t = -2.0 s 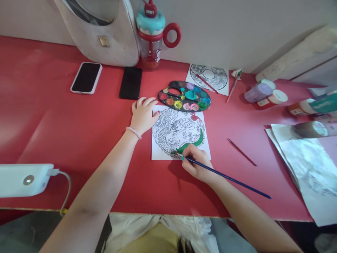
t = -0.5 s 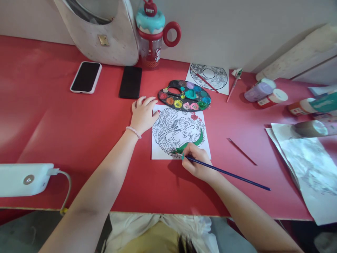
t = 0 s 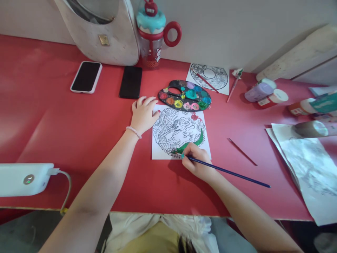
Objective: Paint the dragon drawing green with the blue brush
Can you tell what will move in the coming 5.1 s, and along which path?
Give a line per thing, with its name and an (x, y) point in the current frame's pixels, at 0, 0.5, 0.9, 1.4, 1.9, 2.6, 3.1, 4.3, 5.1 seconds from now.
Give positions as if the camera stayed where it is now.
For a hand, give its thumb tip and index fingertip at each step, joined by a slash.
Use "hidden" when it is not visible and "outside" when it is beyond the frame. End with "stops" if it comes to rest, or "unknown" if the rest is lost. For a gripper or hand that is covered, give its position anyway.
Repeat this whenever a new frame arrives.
long blue paintbrush: (221, 169) (222, 167) (222, 168) (221, 169) (221, 168) (221, 168) (222, 169) (223, 170) (234, 137)
right hand: (184, 158)/(187, 158) (185, 157)/(188, 158) (185, 157)/(187, 157) (184, 156)/(187, 157) (184, 157)/(188, 158) (184, 157)/(188, 157) (184, 158)/(188, 158) (186, 158)/(189, 158) (219, 121)/(224, 123)

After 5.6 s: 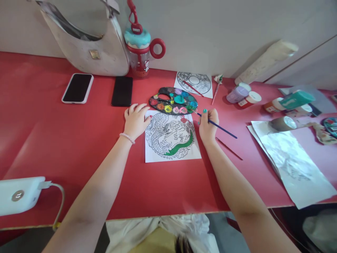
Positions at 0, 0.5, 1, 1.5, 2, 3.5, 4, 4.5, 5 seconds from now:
long blue paintbrush: (215, 124) (212, 123) (211, 125) (211, 124) (217, 138) (210, 169) (209, 170) (210, 168) (206, 170)
right hand: (203, 108)/(205, 118) (201, 108)/(203, 118) (201, 108)/(203, 117) (201, 108)/(203, 117) (204, 119)/(199, 124) (177, 154)/(183, 162) (176, 153)/(183, 162) (177, 153)/(185, 161) (174, 154)/(180, 162)

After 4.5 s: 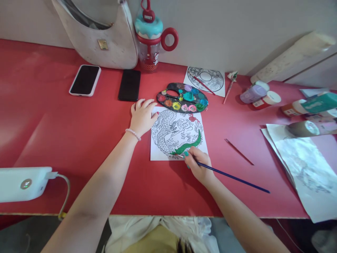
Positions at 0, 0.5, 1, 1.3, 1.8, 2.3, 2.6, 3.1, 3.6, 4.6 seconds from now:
long blue paintbrush: (221, 172) (216, 174) stops

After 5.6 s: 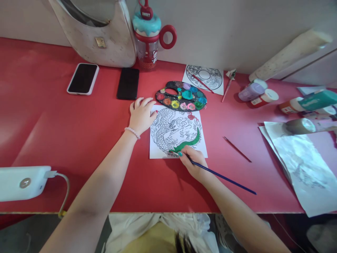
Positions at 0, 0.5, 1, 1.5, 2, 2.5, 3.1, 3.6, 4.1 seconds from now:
right hand: (179, 153)/(186, 161) (180, 154)/(180, 156) (182, 158)/(184, 159) (181, 159)/(184, 160) (181, 159)/(184, 160) (180, 158)/(183, 160) stops

